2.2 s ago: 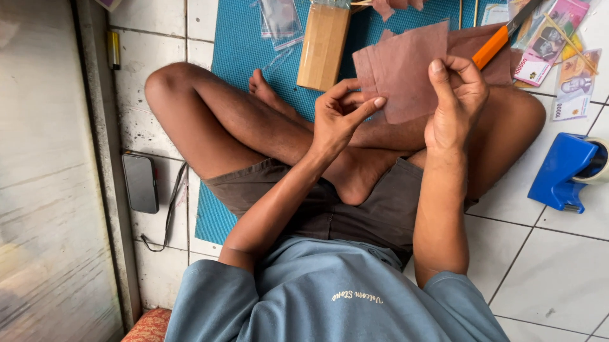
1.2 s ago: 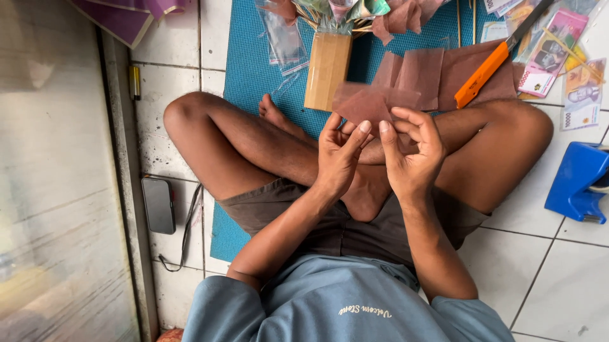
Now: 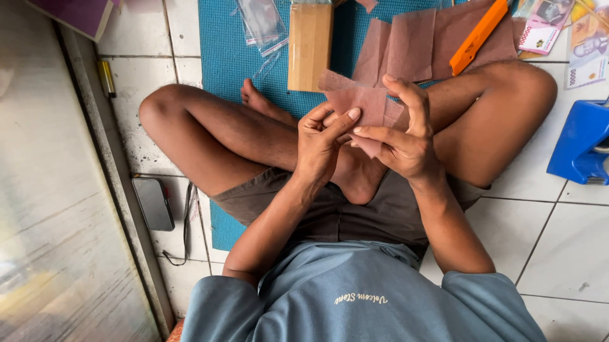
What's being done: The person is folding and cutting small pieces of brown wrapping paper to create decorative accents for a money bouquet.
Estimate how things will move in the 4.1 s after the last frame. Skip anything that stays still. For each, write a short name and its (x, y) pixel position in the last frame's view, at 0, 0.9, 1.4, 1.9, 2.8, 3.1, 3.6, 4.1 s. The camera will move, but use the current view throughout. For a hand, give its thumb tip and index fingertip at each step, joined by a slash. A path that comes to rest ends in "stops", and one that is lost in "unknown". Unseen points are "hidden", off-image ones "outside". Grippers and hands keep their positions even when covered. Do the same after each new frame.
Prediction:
brown wrapping paper piece: (364, 108) (369, 90) (382, 102) (369, 101) (380, 105) (371, 124) (370, 128) (366, 139)
left hand: (355, 115)/(352, 102) (354, 111)/(348, 95) (370, 122)/(356, 103) (359, 112)/(346, 105) (363, 128)/(344, 97) (356, 131)/(339, 104) (358, 137)/(341, 111) (359, 155)/(360, 139)
right hand: (356, 131)/(356, 133) (372, 117)/(391, 91) (387, 116)/(393, 102) (369, 120)/(383, 107) (370, 120)/(383, 119) (368, 131)/(379, 118) (376, 135)/(386, 124) (359, 154)/(367, 141)

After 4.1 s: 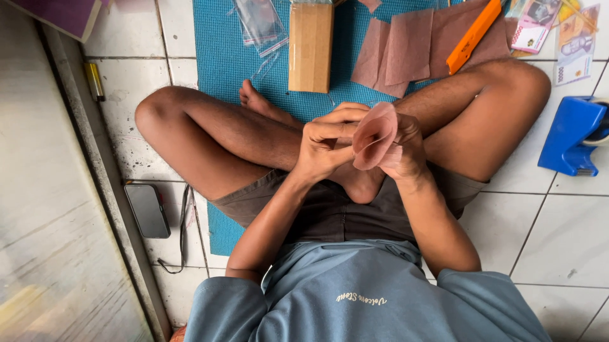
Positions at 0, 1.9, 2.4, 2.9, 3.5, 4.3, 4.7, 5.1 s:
brown wrapping paper piece: (376, 137) (342, 97) (312, 78) (299, 94) (320, 111) (331, 115) (336, 112) (352, 112)
thin wooden skewer: hidden hidden outside (348, 128) (349, 144) (352, 144) (355, 142) hidden
left hand: (372, 152)/(372, 136) (352, 122)/(346, 111) (326, 103)/(325, 96) (324, 121)/(329, 113) (343, 143)/(345, 125) (351, 142)/(352, 128) (353, 140)/(352, 121) (351, 134)/(350, 119)

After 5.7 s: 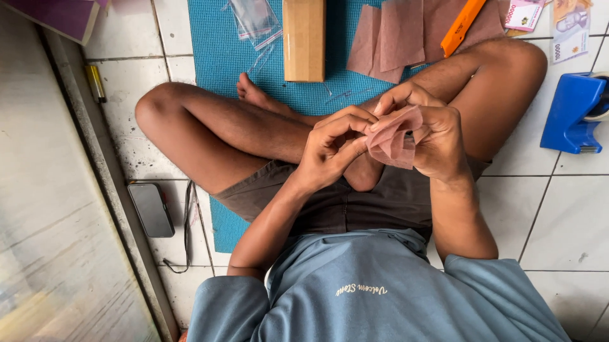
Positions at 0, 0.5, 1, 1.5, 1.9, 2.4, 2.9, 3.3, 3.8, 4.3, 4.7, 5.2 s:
brown wrapping paper piece: (395, 137) (409, 119) (432, 104) (441, 99) (414, 94) (450, 104) (438, 93) (437, 99) (446, 82) (432, 112) (439, 115) (457, 132)
left hand: (376, 139)/(377, 137) (375, 128)/(383, 125) (398, 116)/(403, 111) (409, 110)/(415, 114) (397, 107)/(401, 112) (435, 114)/(428, 124) (425, 110)/(418, 121) (427, 114)/(422, 124) (423, 110)/(428, 112) (396, 129)/(400, 118) (397, 130)/(401, 116) (396, 146)/(420, 137)
right hand: (369, 146)/(376, 127) (375, 134)/(388, 119) (396, 113)/(407, 112) (415, 130)/(442, 95) outside (585, 133)/(574, 129) (577, 161)/(582, 161) (571, 163)/(575, 163) (513, 156)/(557, 129) (404, 138)/(435, 106) (399, 125)/(412, 113) (416, 148)/(419, 132)

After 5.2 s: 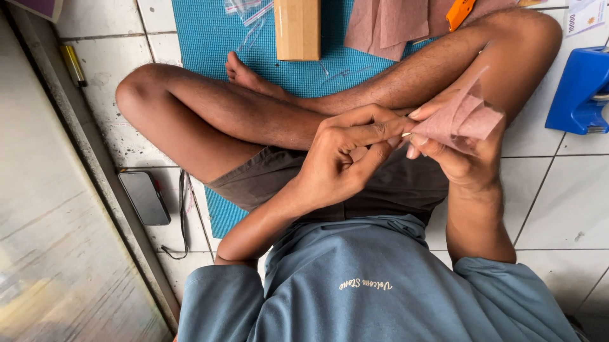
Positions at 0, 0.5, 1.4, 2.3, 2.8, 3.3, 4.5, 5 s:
brown wrapping paper piece: (459, 118) (452, 121) (451, 105) (436, 129) (430, 98) (424, 77) (411, 65) (413, 70)
thin wooden skewer: (406, 135) (406, 135) (407, 115) (383, 138) (389, 111) (384, 105) (371, 91) (373, 92)
left hand: (392, 135)/(418, 125) (397, 136)/(413, 125) (401, 119)/(406, 117) (387, 130)/(396, 120) (388, 120)/(389, 110) (378, 113)/(380, 103) (354, 102)/(363, 96) (366, 103)/(372, 92)
right hand: (414, 135)/(417, 117) (413, 137)/(417, 123) (412, 111)/(429, 132) (421, 144)/(405, 122) (399, 110)/(403, 122) (389, 116)/(405, 105) (388, 97)/(391, 87) (399, 97)/(402, 87)

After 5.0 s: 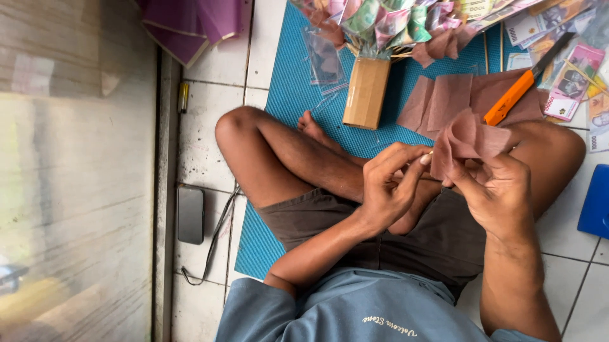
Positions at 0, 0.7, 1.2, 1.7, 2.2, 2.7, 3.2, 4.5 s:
brown wrapping paper piece: (464, 143) (474, 130) (465, 122) (469, 112) (509, 157) (424, 73) (443, 88) (413, 102)
thin wooden skewer: (430, 153) (447, 152) (443, 156) (440, 153) (416, 131) (392, 109) (406, 120) hidden
left hand: (427, 157)/(433, 150) (441, 154)/(450, 157) (435, 151)/(428, 153) (438, 166)/(444, 154) (432, 188)/(451, 191) (389, 121)/(396, 112) (398, 131)/(410, 126) (400, 161)/(414, 165)
right hand: (448, 163)/(451, 156) (451, 159)/(458, 162) (450, 160)/(454, 162) (452, 147)/(456, 151) (472, 123)/(467, 123) (422, 119)/(418, 108) (415, 112)/(432, 126) (411, 133)/(413, 112)

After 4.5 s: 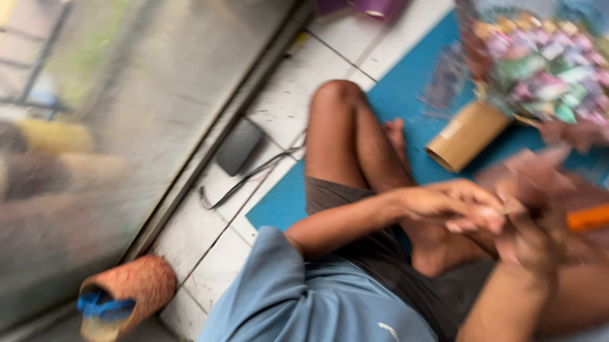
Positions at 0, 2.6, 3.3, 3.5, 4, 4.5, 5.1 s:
brown wrapping paper piece: (535, 175) (567, 172) (499, 81) (501, 80) (508, 94) stops
left hand: (491, 219)/(501, 230) (600, 203)/outside (459, 148)/(453, 117) (461, 147)/(458, 121) stops
right hand: (505, 200)/(521, 183) (520, 204)/(533, 189) (503, 101)/(502, 101) (503, 98)/(501, 103) (503, 102)/(497, 118) (500, 92)/(497, 97) (499, 92)/(494, 92)

